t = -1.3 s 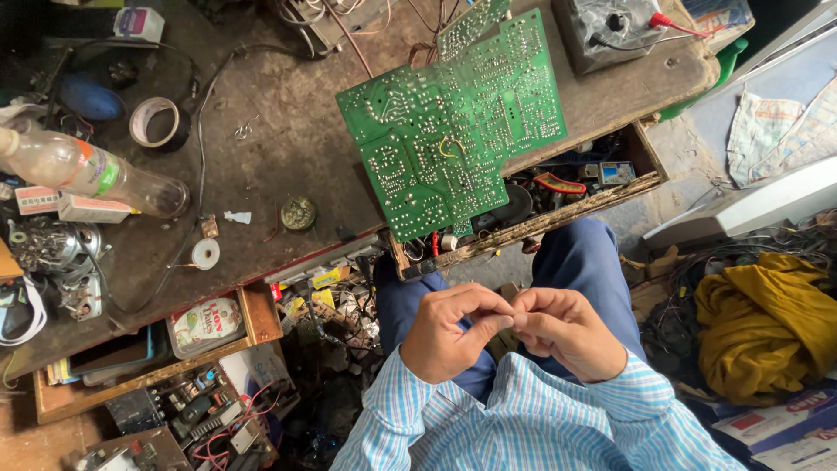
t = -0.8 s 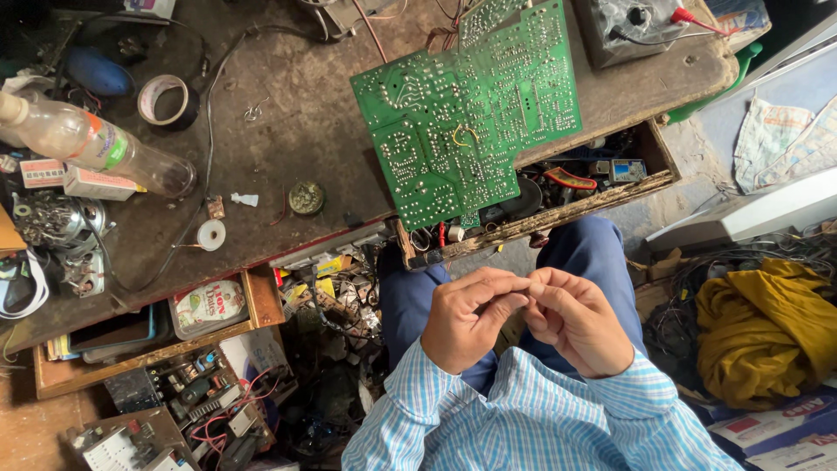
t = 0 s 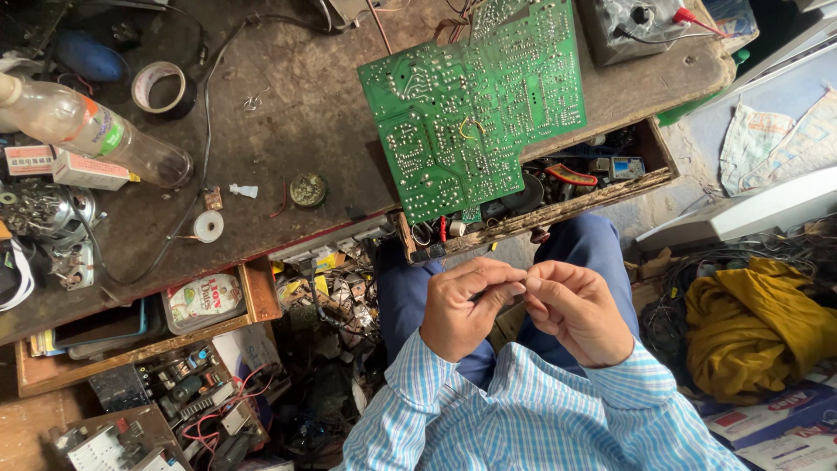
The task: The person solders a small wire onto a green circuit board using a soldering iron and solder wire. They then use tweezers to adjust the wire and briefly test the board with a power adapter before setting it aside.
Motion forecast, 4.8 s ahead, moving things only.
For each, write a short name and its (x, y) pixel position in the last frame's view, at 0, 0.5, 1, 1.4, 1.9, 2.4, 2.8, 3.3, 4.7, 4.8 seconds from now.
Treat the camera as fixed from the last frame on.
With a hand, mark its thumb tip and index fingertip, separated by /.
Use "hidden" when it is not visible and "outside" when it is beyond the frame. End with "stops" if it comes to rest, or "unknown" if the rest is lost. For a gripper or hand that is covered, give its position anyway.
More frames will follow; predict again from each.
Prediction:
small thin wire piece: (526, 284) (519, 287) (511, 161) (502, 147) (502, 141) (499, 139) (499, 136) (500, 133) hidden hidden
left hand: (519, 285)/(521, 274) (496, 295)/(492, 280) (452, 312)/(448, 311) (451, 314)/(445, 312) (450, 314)/(446, 313) (449, 310)/(444, 309) (444, 304)/(442, 303) (440, 287)/(436, 295) (445, 300)/(441, 300) (444, 299)/(440, 299)
right hand: (537, 279)/(528, 286) (534, 272)/(529, 277) (513, 166)/(517, 167) (500, 152)/(505, 152) (502, 149)/(506, 153) (496, 148)/(504, 148) (496, 143)/(512, 142) (499, 135)/(513, 136) (274, 138)/(280, 136) (264, 130)/(267, 127)

